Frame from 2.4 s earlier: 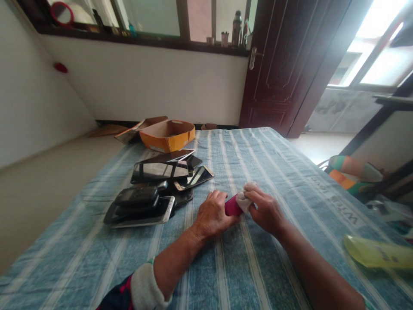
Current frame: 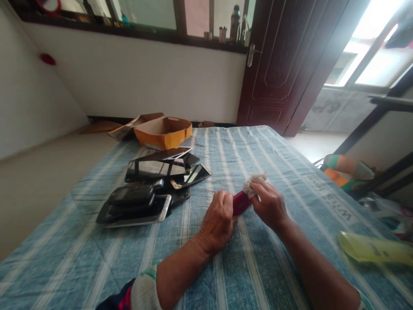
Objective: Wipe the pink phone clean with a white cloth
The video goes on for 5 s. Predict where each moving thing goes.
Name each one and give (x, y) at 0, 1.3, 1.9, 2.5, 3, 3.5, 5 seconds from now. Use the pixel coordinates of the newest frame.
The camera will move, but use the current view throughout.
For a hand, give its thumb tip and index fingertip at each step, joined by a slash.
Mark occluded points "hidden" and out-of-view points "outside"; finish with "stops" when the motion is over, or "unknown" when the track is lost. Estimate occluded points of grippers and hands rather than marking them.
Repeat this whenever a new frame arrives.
pink phone: (241, 202) (241, 205) (240, 203) (237, 200) (234, 204) (244, 195) (230, 187)
white cloth: (252, 186) (250, 186) (249, 185) (252, 186) (240, 189) (254, 185) (247, 186)
left hand: (230, 214)/(236, 202) (232, 210)/(239, 184) (232, 211)/(238, 183) (233, 210)/(230, 192) (232, 211)/(231, 195) (246, 204)/(239, 195) (234, 193)/(231, 182)
right hand: (252, 191)/(246, 191) (251, 193)/(245, 195) (250, 192)/(246, 195) (256, 189)/(253, 190) (244, 196)/(243, 202) (259, 188)/(255, 188) (249, 192)/(245, 188)

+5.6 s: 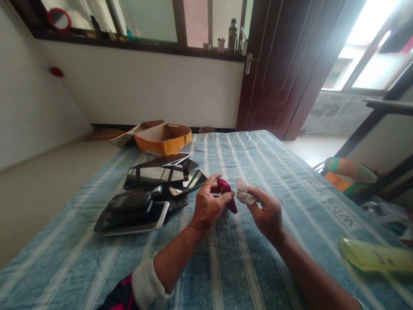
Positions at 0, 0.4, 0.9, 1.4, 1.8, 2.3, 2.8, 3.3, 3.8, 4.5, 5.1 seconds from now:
pink phone: (226, 194) (225, 195) (225, 204) (217, 206) (218, 206) (220, 205) (219, 206) (223, 205) (219, 208) (218, 208) (223, 206)
white cloth: (245, 193) (241, 195) (236, 195) (224, 196) (228, 194) (232, 193) (221, 196) (238, 189) (228, 197) (224, 200) (235, 194)
left hand: (233, 192)/(222, 177) (231, 190)/(223, 190) (226, 202)/(221, 209) (216, 211)/(218, 210) (217, 210)/(218, 210) (217, 208)/(219, 208) (217, 207)/(217, 209) (217, 207)/(219, 206) (219, 206)/(217, 213) (214, 209)/(211, 216) (224, 213)/(215, 209)
right hand: (246, 197)/(244, 193) (243, 202)/(238, 197) (241, 204)/(233, 201) (229, 208)/(221, 204) (231, 207)/(224, 205) (235, 206)/(228, 203) (224, 208)/(219, 208) (243, 199)/(235, 199) (230, 206)/(229, 211) (227, 210)/(224, 209) (239, 201)/(236, 201)

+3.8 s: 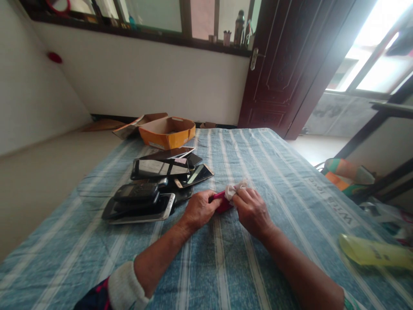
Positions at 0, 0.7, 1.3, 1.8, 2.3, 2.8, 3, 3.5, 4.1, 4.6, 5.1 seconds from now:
pink phone: (223, 201) (222, 202) (226, 199) (225, 199) (226, 200) (225, 204) (223, 208) (230, 201) (230, 199) (227, 200) (232, 194)
white cloth: (232, 191) (228, 194) (238, 189) (235, 190) (237, 191) (234, 192) (227, 194) (240, 189) (241, 188) (236, 198) (245, 183)
left hand: (224, 199)/(221, 205) (217, 202)/(214, 208) (228, 206)/(219, 203) (227, 208)/(220, 206) (227, 208)/(220, 205) (225, 211)/(219, 208) (224, 211)/(219, 209) (232, 212)/(224, 204) (230, 206)/(224, 201) (227, 206)/(224, 203) (233, 202)/(230, 193)
right hand: (235, 199)/(233, 205) (231, 203)/(228, 203) (242, 195)/(239, 195) (238, 198)/(236, 199) (242, 197)/(237, 193) (238, 199)/(233, 198) (233, 201)/(229, 202) (246, 194)/(239, 192) (243, 190)/(238, 188) (243, 202)/(238, 206) (243, 184)/(241, 183)

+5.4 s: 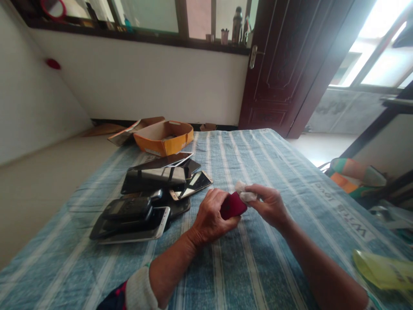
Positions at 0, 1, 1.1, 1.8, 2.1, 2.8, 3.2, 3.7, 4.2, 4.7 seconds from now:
pink phone: (233, 206) (226, 204) (226, 205) (221, 213) stops
white cloth: (245, 194) (237, 201) (236, 203) stops
left hand: (236, 215)/(232, 205) (229, 211)/(223, 210) (228, 213)/(223, 211) (222, 223)/(221, 211) (214, 226)/(219, 204) (214, 229)/(219, 215) stops
right hand: (244, 198)/(242, 195) (242, 206)/(236, 207) (242, 207)/(236, 208) (240, 209)/(234, 207) (239, 209)/(233, 206) stops

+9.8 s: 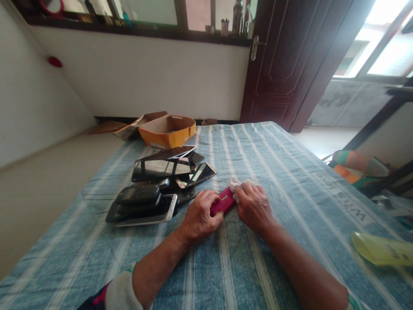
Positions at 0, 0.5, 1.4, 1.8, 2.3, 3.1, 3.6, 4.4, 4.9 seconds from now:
left hand: (219, 211)/(223, 204) (219, 212)/(222, 205) (219, 211)/(222, 205) (219, 211)/(222, 205) (219, 211)/(222, 205) (219, 211)/(222, 206) (219, 211)/(222, 205) (221, 216)/(222, 192) (221, 215)/(214, 209)

